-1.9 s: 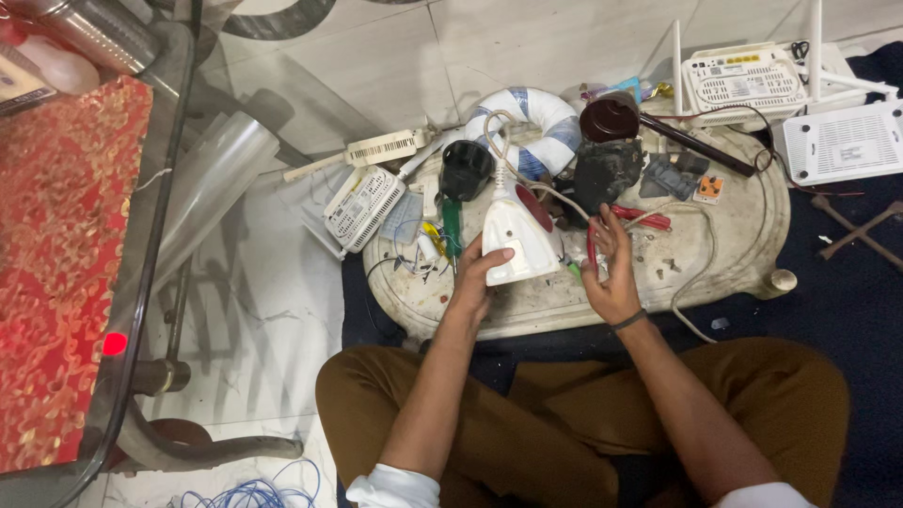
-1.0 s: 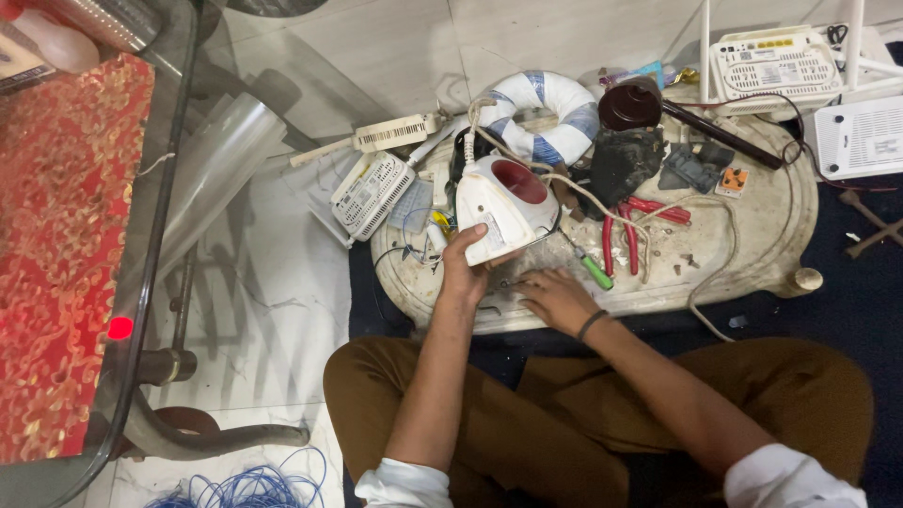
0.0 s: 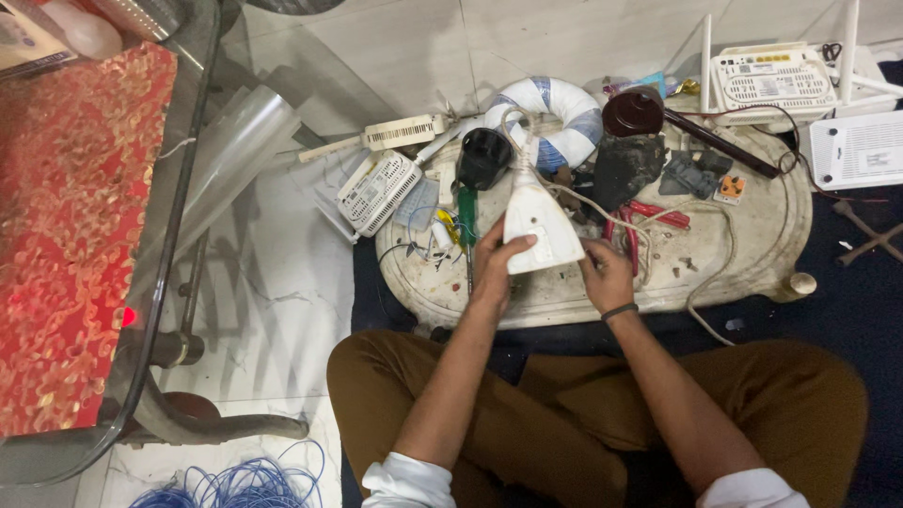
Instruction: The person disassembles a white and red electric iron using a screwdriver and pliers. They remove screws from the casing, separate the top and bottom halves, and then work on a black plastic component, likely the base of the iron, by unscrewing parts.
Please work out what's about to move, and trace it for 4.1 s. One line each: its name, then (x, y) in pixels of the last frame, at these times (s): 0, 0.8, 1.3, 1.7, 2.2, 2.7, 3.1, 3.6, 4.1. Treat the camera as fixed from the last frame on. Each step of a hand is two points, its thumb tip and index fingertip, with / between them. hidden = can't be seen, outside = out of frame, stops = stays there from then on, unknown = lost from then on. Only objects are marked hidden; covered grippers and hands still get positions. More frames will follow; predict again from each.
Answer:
right hand: (580, 253)/(579, 239) (558, 236)/(560, 222) (547, 230)/(549, 218) (550, 228)/(550, 217) (543, 225)/(557, 213) (537, 223)/(549, 211) (539, 224)/(547, 213) (581, 272)/(591, 256) (595, 256)/(598, 242)

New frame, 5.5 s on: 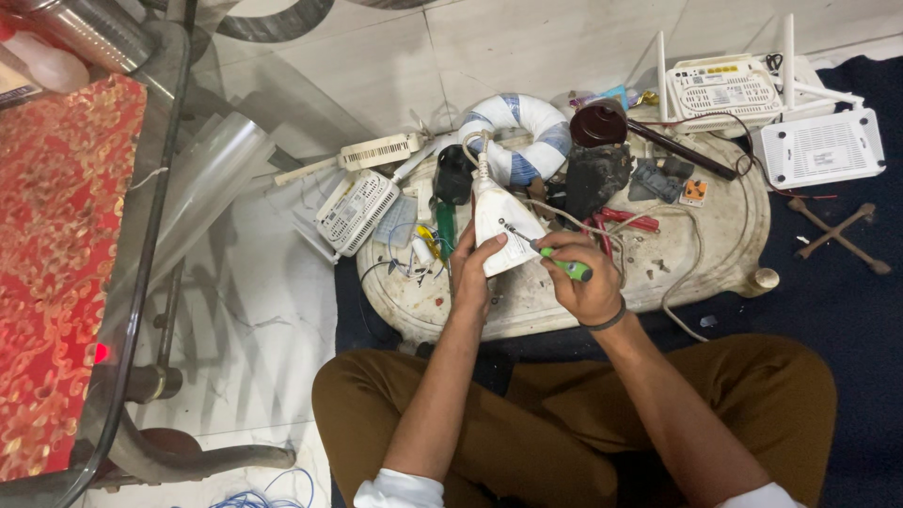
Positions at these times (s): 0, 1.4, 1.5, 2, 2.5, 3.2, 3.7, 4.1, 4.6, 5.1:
light green handled screwdriver: (555, 258) (553, 252) (548, 247) (533, 233) (531, 232) (527, 230) (528, 234) (511, 238) (538, 231) (526, 248)
right hand: (544, 256)/(564, 247) (539, 250)/(560, 240) (533, 248)/(551, 236) (508, 234)/(530, 220) (516, 240)/(516, 223) (518, 239)/(511, 217) (507, 240)/(516, 218) (517, 245)/(500, 223) (508, 234)/(528, 220) (524, 252)/(512, 232)

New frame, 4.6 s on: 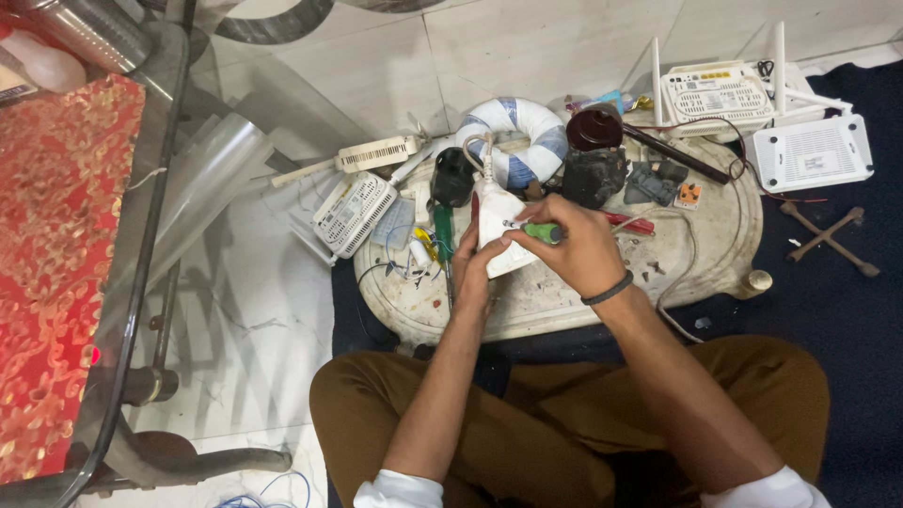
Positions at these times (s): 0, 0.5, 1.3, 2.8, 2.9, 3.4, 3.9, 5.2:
light green handled screwdriver: (539, 231) (527, 248) (537, 231) (532, 246) (534, 247) (528, 239) (530, 225) (549, 239)
right hand: (508, 234)/(529, 221) (525, 252)/(513, 232) (527, 241)/(520, 216) (533, 258)/(511, 233) (538, 254)/(521, 234) (509, 243)/(541, 234) (519, 246)/(515, 217) (539, 250)/(553, 232)

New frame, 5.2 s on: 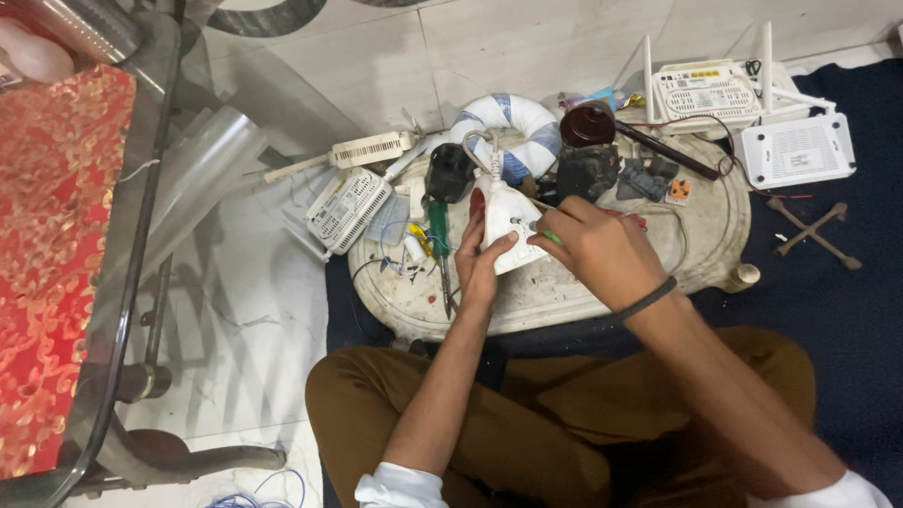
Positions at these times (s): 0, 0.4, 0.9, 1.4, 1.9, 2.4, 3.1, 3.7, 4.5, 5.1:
light green handled screwdriver: (546, 234) (536, 233) (549, 233) (537, 226) (522, 227) (526, 230) hidden hidden hidden hidden
left hand: (511, 236)/(497, 212) (510, 235)/(498, 211) (516, 238)/(503, 218) (510, 241)/(499, 218) (507, 236)/(499, 217) (507, 237)/(499, 218) (506, 241)/(500, 224) (506, 239)/(502, 220) (521, 241)/(510, 218) (524, 255)/(503, 229)
right hand: (536, 245)/(550, 227) (556, 243)/(553, 243) (540, 236)/(575, 249) (572, 237)/(566, 224) (551, 243)/(553, 236) (556, 241)/(558, 230) (540, 244)/(547, 238) (539, 255)/(540, 252) (562, 235)/(569, 228) (559, 257)/(562, 252)

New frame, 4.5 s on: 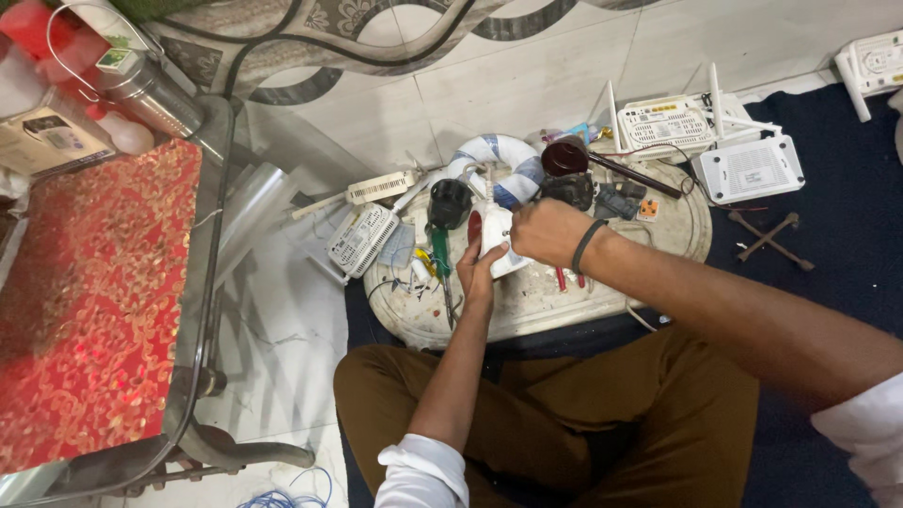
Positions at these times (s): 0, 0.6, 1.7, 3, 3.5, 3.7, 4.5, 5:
white and red electric iron: (495, 237) (487, 240) (510, 249) stops
left hand: (503, 247)/(495, 230) (509, 260)/(491, 240) (494, 242)/(497, 235) (500, 240)/(499, 227) (501, 240)/(500, 228) (500, 237)/(502, 228) (504, 238)/(508, 229) (510, 238)/(516, 233)
right hand: (531, 238)/(537, 233) (532, 258)/(535, 254) (543, 239)/(558, 238) (550, 242)/(552, 243) (531, 244)/(539, 236) (531, 237)/(545, 235) (527, 231)/(536, 224) (542, 226)/(544, 220)

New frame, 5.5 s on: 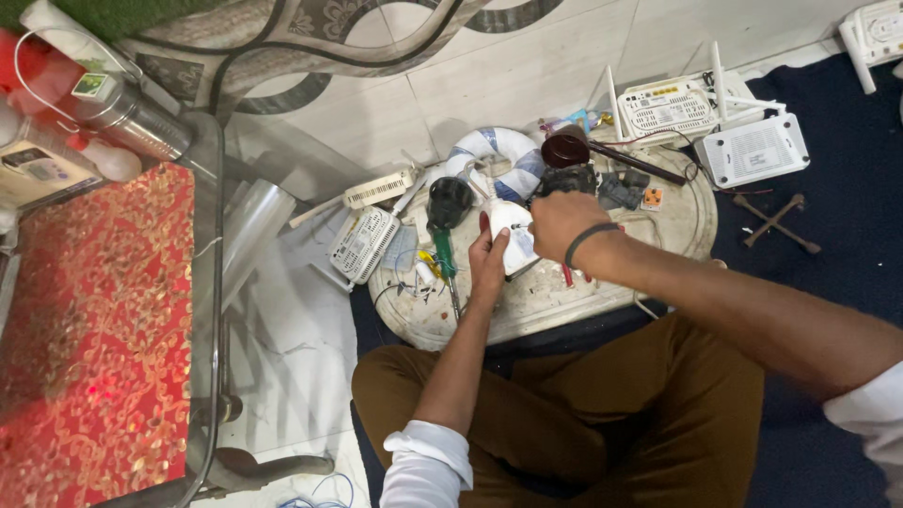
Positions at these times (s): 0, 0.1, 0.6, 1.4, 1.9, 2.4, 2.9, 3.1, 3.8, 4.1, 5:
white and red electric iron: (512, 236) (511, 237) (517, 243) (514, 236) (506, 236) (504, 235) (497, 252) (508, 266) (516, 273) (513, 274) (517, 262)
light green handled screwdriver: (526, 227) (528, 227) (529, 226) (529, 224) (526, 222) (522, 220) (553, 204) (559, 244) (557, 260) (562, 269) (581, 260)
left hand: (505, 232)/(509, 226) (501, 232)/(509, 228) (513, 239)/(518, 234) (499, 231)/(507, 227) (500, 231)/(508, 224) (493, 229)/(501, 226) (481, 252)/(484, 239) (512, 285)/(505, 261) (518, 290)/(502, 269) (491, 285)/(487, 271) (474, 272)/(483, 266)
right hand: (534, 233)/(548, 228) (537, 232)/(557, 228) (551, 227)/(553, 220) (558, 236)/(553, 209) (540, 238)/(546, 236) (527, 227)/(543, 219) (549, 209)/(557, 204) (557, 248)/(557, 252) (557, 273)/(556, 277) (558, 275)/(558, 279) (547, 261)/(559, 252)

